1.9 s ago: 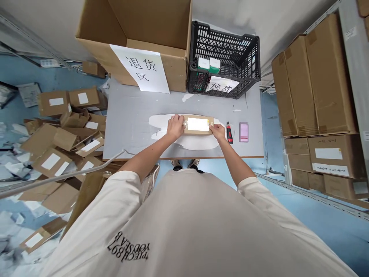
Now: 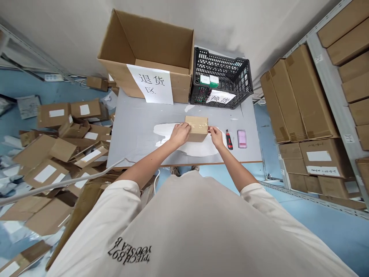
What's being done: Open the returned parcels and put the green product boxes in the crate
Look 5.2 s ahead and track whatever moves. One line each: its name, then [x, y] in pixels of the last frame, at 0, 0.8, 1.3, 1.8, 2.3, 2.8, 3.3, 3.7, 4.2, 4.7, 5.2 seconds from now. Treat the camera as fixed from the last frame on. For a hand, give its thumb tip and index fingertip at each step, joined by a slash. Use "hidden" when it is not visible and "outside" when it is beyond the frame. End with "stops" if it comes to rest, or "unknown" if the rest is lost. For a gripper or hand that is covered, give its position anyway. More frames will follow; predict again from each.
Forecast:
small cardboard parcel: [197, 126] [177, 129] [194, 132] stops
red and black utility knife: [229, 139] [229, 139] [229, 139] [228, 136] [228, 137] [217, 128] [197, 132] [196, 133] [195, 132] [196, 131] [218, 133]
left hand: [187, 132]/[192, 131] [165, 137]/[165, 128] [183, 142]/[185, 136] [185, 147]/[188, 139] [186, 151]/[189, 141] [186, 151]/[189, 140] [185, 151]/[190, 142] [184, 151]/[190, 143] [184, 151]/[189, 143] [184, 149]/[190, 142] [184, 148]/[188, 142]
right hand: [209, 125]/[206, 127] [188, 135]/[189, 132] [205, 139]/[205, 136] [225, 140]/[225, 137] [227, 142]/[229, 139] [216, 126]/[215, 129] [196, 133]/[194, 132] [196, 133]/[193, 133] [195, 133]/[193, 133] [196, 133]/[196, 134] [217, 134]/[217, 136]

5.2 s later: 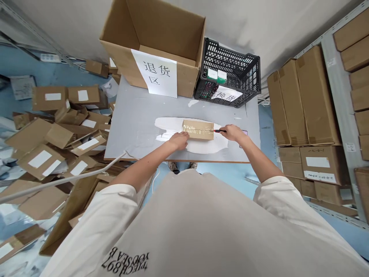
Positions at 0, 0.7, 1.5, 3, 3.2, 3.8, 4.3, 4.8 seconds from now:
red and black utility knife: [221, 132] [226, 132] [220, 127] [220, 132] [222, 135] [224, 140] [223, 136] [223, 136]
left hand: [185, 144]/[190, 138] [198, 137]/[201, 130] [195, 136]/[199, 131] [195, 137]/[201, 133] [195, 136]/[201, 133] [195, 137]/[201, 133] [206, 140]/[208, 132] [205, 139]/[209, 134]
right hand: [220, 133]/[219, 134] [227, 132]/[225, 135] [221, 128]/[218, 127] [221, 133]/[218, 133] [220, 135]/[217, 137] [221, 140]/[220, 142] [222, 137]/[220, 138] [221, 137]/[218, 138]

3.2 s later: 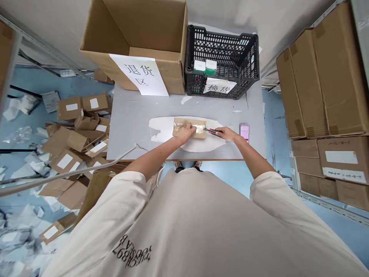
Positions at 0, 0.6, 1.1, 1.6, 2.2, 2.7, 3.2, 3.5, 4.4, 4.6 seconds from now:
left hand: [188, 136]/[194, 131] [188, 137]/[194, 132] [199, 139]/[201, 130] [198, 137]/[203, 132] [193, 128]/[198, 123] [190, 128]/[194, 122] [190, 128]/[194, 122] [190, 130]/[194, 122] stops

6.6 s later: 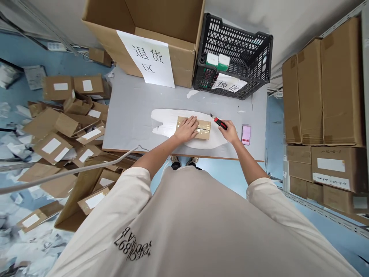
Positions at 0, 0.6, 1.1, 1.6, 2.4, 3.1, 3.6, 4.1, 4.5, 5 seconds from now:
small cardboard parcel: [194, 129] [193, 128] [192, 124] [187, 124] stops
red and black utility knife: [220, 123] [206, 125] [214, 127] [208, 131] [212, 128] [217, 132] [215, 131] [212, 135] stops
left hand: [196, 132]/[199, 123] [185, 128]/[185, 125] [197, 135]/[198, 120] [193, 136]/[199, 127] [193, 133]/[198, 128] [197, 131]/[200, 122] [195, 123]/[197, 118] stops
right hand: [217, 126]/[219, 121] [203, 129]/[204, 126] [210, 125]/[213, 125] [205, 127]/[207, 130] [212, 130]/[211, 129] [212, 132]/[215, 133] [216, 132]/[214, 132] [212, 137]/[211, 133] stops

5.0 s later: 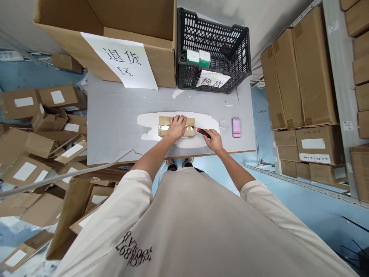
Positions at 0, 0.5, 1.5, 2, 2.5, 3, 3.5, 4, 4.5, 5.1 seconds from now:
red and black utility knife: [204, 133] [204, 132] [206, 131] [209, 132] [206, 131] [217, 123] [219, 127] [217, 129] [214, 132] [214, 132]
left hand: [187, 126]/[187, 116] [187, 126]/[187, 117] [187, 127]/[187, 119] [192, 128]/[194, 120] [192, 126]/[194, 120] [192, 126]/[193, 122] [182, 133]/[182, 123] [159, 127]/[161, 127] [164, 133]/[166, 133] [169, 145]/[177, 129]
right hand: [201, 135]/[201, 130] [201, 133]/[200, 129] [205, 133]/[205, 130] [207, 135]/[207, 131] [204, 133]/[204, 129] [215, 127]/[215, 123] [218, 132]/[219, 129] [212, 125]/[211, 124] [194, 121]/[193, 114] [191, 131]/[187, 114]

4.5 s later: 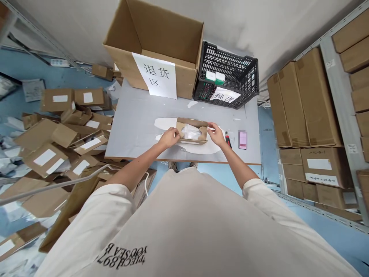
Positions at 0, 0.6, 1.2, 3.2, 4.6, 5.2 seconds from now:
left hand: [178, 135]/[180, 136] [181, 147]/[190, 134] [180, 144]/[179, 123] stops
right hand: [206, 128]/[205, 122] [202, 137]/[199, 122] [205, 140]/[200, 126] unknown

